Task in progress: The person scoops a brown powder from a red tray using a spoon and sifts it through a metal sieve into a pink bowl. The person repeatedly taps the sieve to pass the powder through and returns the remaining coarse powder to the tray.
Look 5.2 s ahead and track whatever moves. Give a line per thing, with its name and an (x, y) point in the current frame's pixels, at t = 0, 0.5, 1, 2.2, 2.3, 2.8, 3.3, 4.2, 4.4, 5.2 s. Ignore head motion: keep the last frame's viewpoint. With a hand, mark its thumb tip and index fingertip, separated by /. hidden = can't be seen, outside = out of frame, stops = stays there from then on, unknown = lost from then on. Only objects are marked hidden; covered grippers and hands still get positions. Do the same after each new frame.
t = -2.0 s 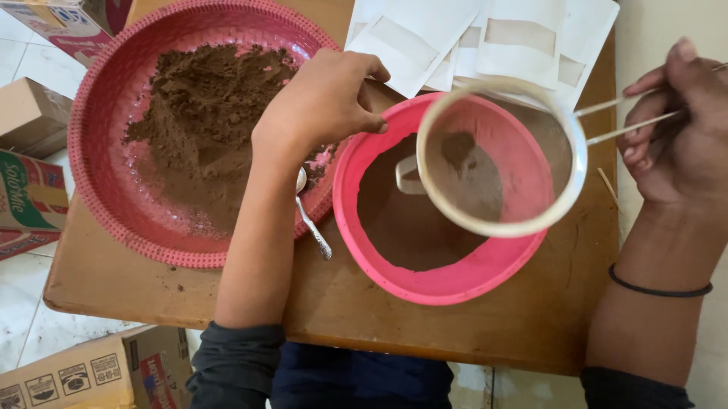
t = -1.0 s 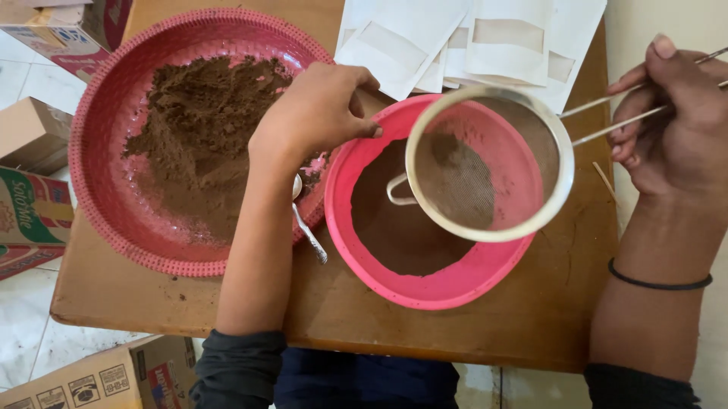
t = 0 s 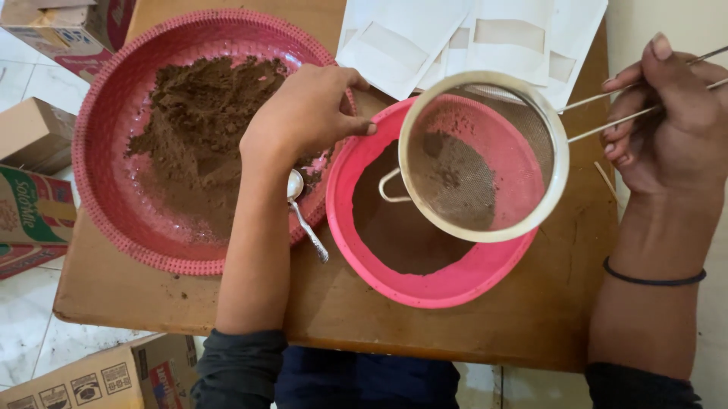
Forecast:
metal mesh sieve: (483, 157) (483, 145) (486, 155) (503, 144) (504, 135) (487, 135) (384, 139) (169, 139) (205, 114) (231, 133)
left hand: (368, 127)/(353, 101) (370, 128)/(352, 102) (368, 127)/(352, 103) (369, 127)/(354, 106) (369, 123)/(350, 109) (402, 6)/(376, 18) (181, 25)/(189, 32) outside outside (194, 111)/(210, 115)
right hand: (656, 35)/(607, 80) (658, 40)/(611, 82) (656, 39)/(613, 81) (664, 29)/(624, 73) (662, 29)/(623, 73) (650, 28)/(611, 70) (555, 77)/(515, 98) (279, 217)/(269, 196) (314, 170)/(310, 156) (364, 145)/(353, 137)

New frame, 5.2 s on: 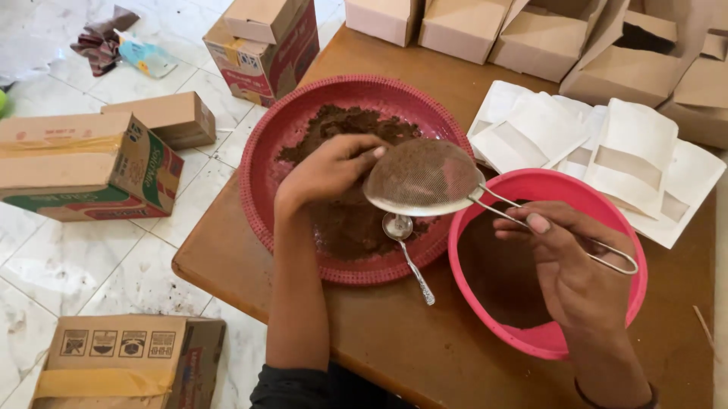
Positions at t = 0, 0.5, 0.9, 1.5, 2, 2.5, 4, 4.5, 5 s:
metal mesh sieve: (423, 178) (414, 182) (387, 171) (428, 171) (407, 176) (415, 172) (446, 143) (423, 153) (401, 153)
left hand: (384, 152)/(389, 157) (372, 152)/(382, 159) (349, 138)/(351, 111) (265, 104)/(275, 77) (268, 121)/(260, 78) (269, 110)/(281, 83) (293, 90)/(342, 74) (298, 89)/(341, 69) (282, 92)/(336, 81)
right hand: (538, 222)/(526, 213) (528, 239)/(512, 223) (518, 272)/(487, 220) (448, 265)/(433, 284) (426, 259)/(420, 281) (424, 252)/(416, 274) (407, 246)/(399, 264) (410, 239)/(402, 260) (408, 239)/(403, 262)

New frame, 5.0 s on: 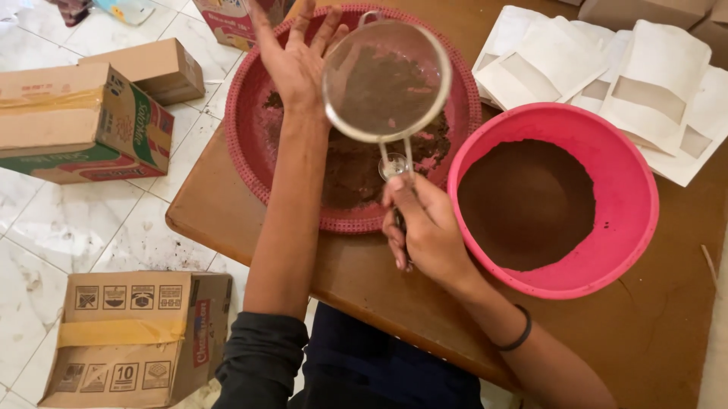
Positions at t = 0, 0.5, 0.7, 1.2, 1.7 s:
metal mesh sieve: (387, 80) (424, 62) (326, 94) (407, 73) (408, 71)
left hand: (248, 12)/(313, 1) (324, 27)/(331, 12) (309, 33)/(321, 31) (312, 28)/(312, 28) outside/(290, 13)
right hand: (398, 177)/(393, 202) (400, 186)/(393, 208) (374, 220)/(374, 234) (395, 203)/(392, 213) (408, 177)/(403, 201)

